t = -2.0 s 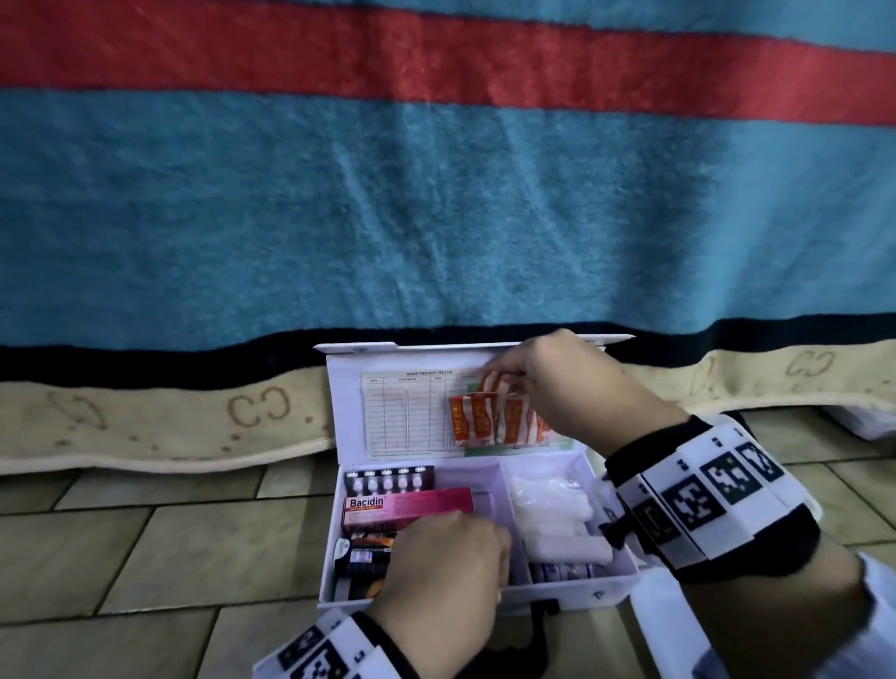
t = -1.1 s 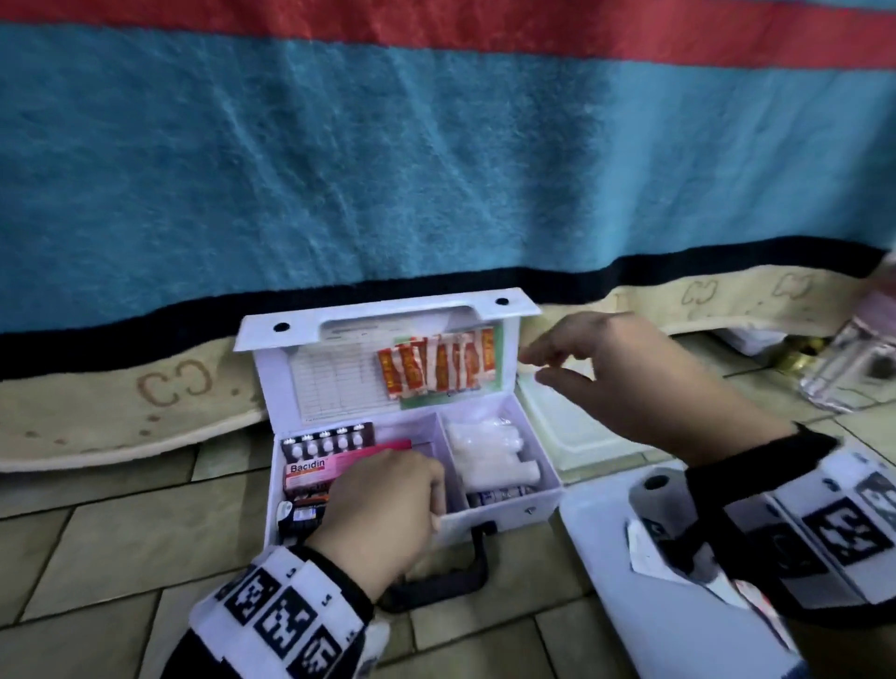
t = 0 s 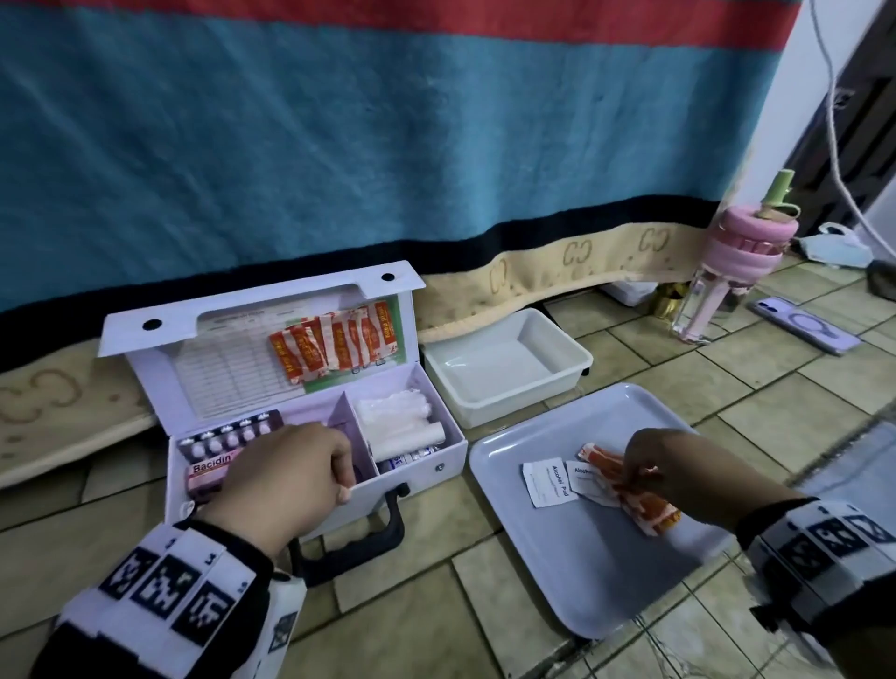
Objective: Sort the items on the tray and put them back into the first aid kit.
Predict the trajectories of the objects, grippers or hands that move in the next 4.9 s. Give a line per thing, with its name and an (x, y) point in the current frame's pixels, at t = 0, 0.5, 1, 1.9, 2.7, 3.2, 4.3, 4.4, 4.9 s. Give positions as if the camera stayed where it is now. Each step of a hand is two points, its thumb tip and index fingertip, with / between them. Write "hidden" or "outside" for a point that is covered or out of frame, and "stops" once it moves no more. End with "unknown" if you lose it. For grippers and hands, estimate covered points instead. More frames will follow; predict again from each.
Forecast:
white first aid kit box: (297, 413) (302, 414) (295, 419) (279, 404) (286, 409) (291, 407) (289, 406) (290, 404) (291, 415)
orange bandage strip: (633, 483) (570, 388) (268, 373) (190, 340) (183, 355) (175, 366) (181, 389) (183, 389) (200, 378)
left hand: (346, 477)/(349, 482) (335, 473)/(348, 481) (166, 410)/(167, 342) (132, 376)/(120, 343) (124, 356)/(133, 366) (119, 363)/(135, 375) (118, 363)/(133, 378) (119, 361)/(134, 375) (201, 410)/(204, 424)
right hand: (635, 475)/(614, 477) (538, 409)/(529, 388) (262, 383)/(232, 375) (197, 324)/(162, 336) (173, 338)/(171, 332) (176, 357)/(169, 354) (180, 374)/(176, 374) (176, 361)/(169, 364) (303, 321)/(311, 336)

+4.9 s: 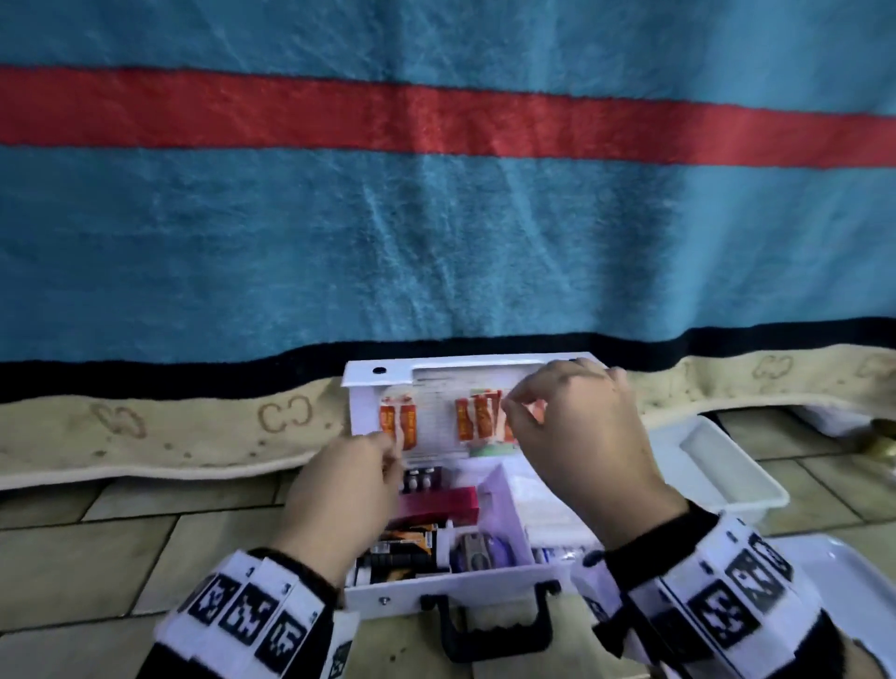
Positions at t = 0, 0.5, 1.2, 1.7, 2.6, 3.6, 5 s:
orange bandage strip: hidden outside outside (853, 678) (461, 373) (426, 405) (420, 425)
left hand: (400, 457)/(400, 471) (524, 570)/(525, 562) (508, 565)/(520, 561) (517, 562)/(526, 553) (414, 442)/(433, 379) (377, 430)/(434, 391) (385, 430)/(423, 371)
right hand: (507, 401)/(509, 415) (889, 652)/(887, 652) outside/(814, 639) (840, 640)/(826, 654) (453, 382)/(445, 375) (440, 399)/(421, 393) (443, 411)/(420, 383)

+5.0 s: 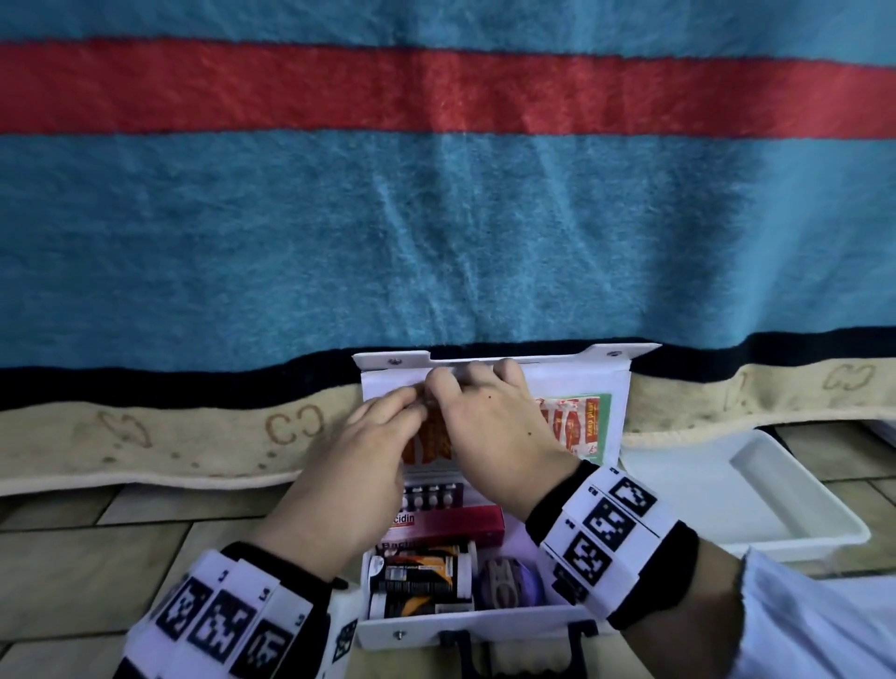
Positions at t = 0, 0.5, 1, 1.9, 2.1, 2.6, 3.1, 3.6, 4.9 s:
orange bandage strip: (438, 440) (462, 440) stops
orange bandage strip: outside outside outside outside outside (583, 407) (510, 413) (511, 429) hidden
left hand: (399, 446)/(442, 381) (409, 445)/(441, 381) (626, 588)/(641, 579) (623, 602)/(631, 595) (593, 539)/(581, 498) (499, 452)/(514, 394) (476, 461)/(527, 412) (478, 462)/(523, 409) (531, 460)/(518, 382)
right hand: (464, 424)/(439, 393) (482, 405)/(469, 362) outside outside outside (583, 407)/(585, 406) (521, 416)/(495, 411) (507, 404)/(478, 404) (838, 647)/(845, 643)

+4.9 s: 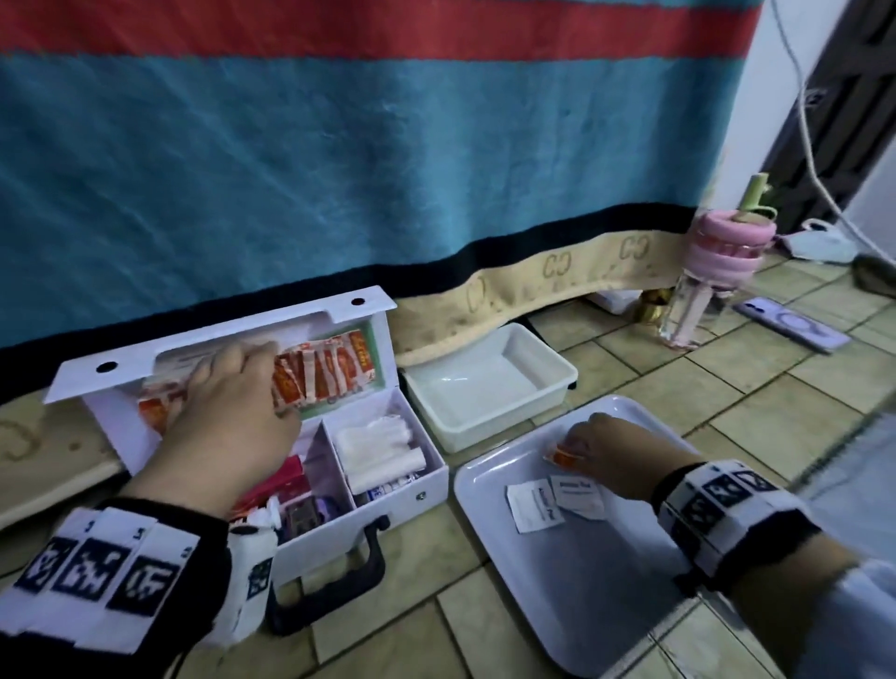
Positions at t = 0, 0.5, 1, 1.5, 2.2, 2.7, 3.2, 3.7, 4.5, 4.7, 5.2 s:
single orange bandage: (564, 456) (558, 430) (340, 322) (307, 363) (323, 358) hidden hidden hidden hidden hidden hidden
white alcohol pad packet: (578, 496) (578, 496) (578, 496) (578, 496) (578, 496) (578, 496) (571, 496) (576, 501) (289, 336) (256, 339) (269, 376)
white alcohol pad packet: (533, 505) (533, 505) (533, 505) (533, 505) (533, 505) (533, 505) (546, 504) (447, 488) (237, 453) stops
left hand: (297, 401)/(271, 332) (281, 403)/(285, 341) (298, 410)/(302, 348) (289, 406)/(281, 334) (273, 394)/(274, 322) (422, 444)/(432, 415) (513, 501)/(521, 477) (513, 496)/(520, 469) (224, 437)/(241, 437) (236, 433)/(248, 439) (246, 431)/(249, 440)
right hand: (565, 459)/(574, 455) (568, 444)/(569, 433) (337, 324)/(329, 327) (309, 355)/(297, 359) (305, 328)/(317, 332) (558, 485)/(541, 449) (571, 523)/(570, 488) (588, 504)/(581, 501) (302, 325)/(299, 335) (275, 330)/(270, 330) (286, 358)/(283, 371)

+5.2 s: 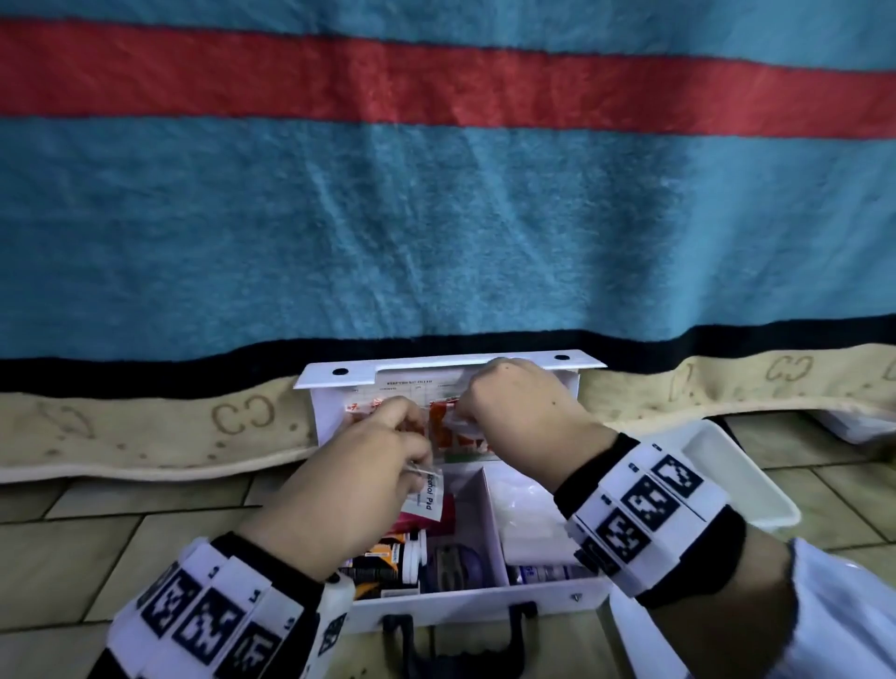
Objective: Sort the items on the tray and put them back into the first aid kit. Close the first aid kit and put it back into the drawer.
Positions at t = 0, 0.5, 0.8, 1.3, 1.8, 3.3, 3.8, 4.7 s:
white first aid kit box: (451, 479) (453, 479) (454, 482) (454, 477) (456, 474) (461, 556) (447, 538) (439, 541)
white alcohol pad packet: (424, 494) (438, 474) (443, 451) (486, 380) (505, 414) hidden hidden hidden
left hand: (432, 467)/(432, 477) (444, 451)/(440, 452) (444, 437)/(442, 438) (419, 449)/(453, 411) (428, 439)/(451, 405) (357, 655)/(379, 546) (347, 622)/(362, 528) (604, 569)/(588, 536)
right hand: (479, 404)/(471, 415) (463, 406)/(450, 404) (449, 473)/(437, 432) (503, 367)/(493, 365) (514, 407)/(501, 407) (591, 639)/(570, 577) (581, 607)/(547, 551) (791, 541)/(756, 537)

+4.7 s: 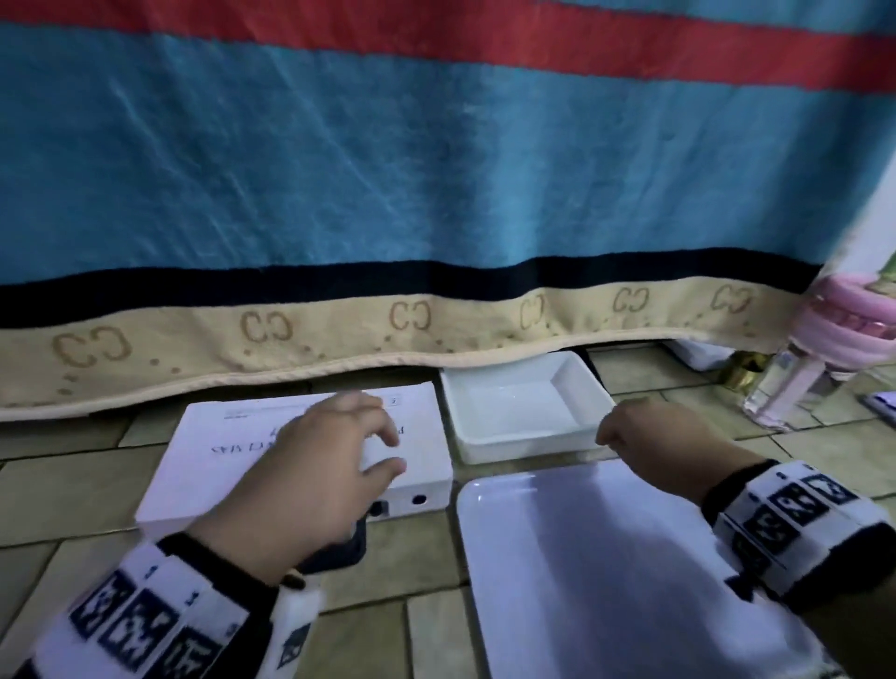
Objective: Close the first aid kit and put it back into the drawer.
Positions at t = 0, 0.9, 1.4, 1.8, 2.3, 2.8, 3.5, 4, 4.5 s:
white plastic container: (528, 406) (560, 370) (570, 404) (555, 411) (547, 410) stops
clear plastic lid: hidden (578, 408) (615, 394) (540, 406) stops
left hand: (416, 449)/(411, 427) (510, 380)/(526, 381) (490, 414)/(508, 407) (489, 394)/(467, 399) (463, 410)/(458, 393) (461, 415)/(460, 373) (483, 456)/(476, 414) outside/(408, 596) outside/(403, 594)
right hand: (609, 434)/(589, 437) (658, 398)/(667, 404) (670, 317)/(675, 313) (601, 373)/(592, 366) (581, 369)/(583, 361) (603, 418)/(573, 353) (609, 419)/(600, 387) outside outside

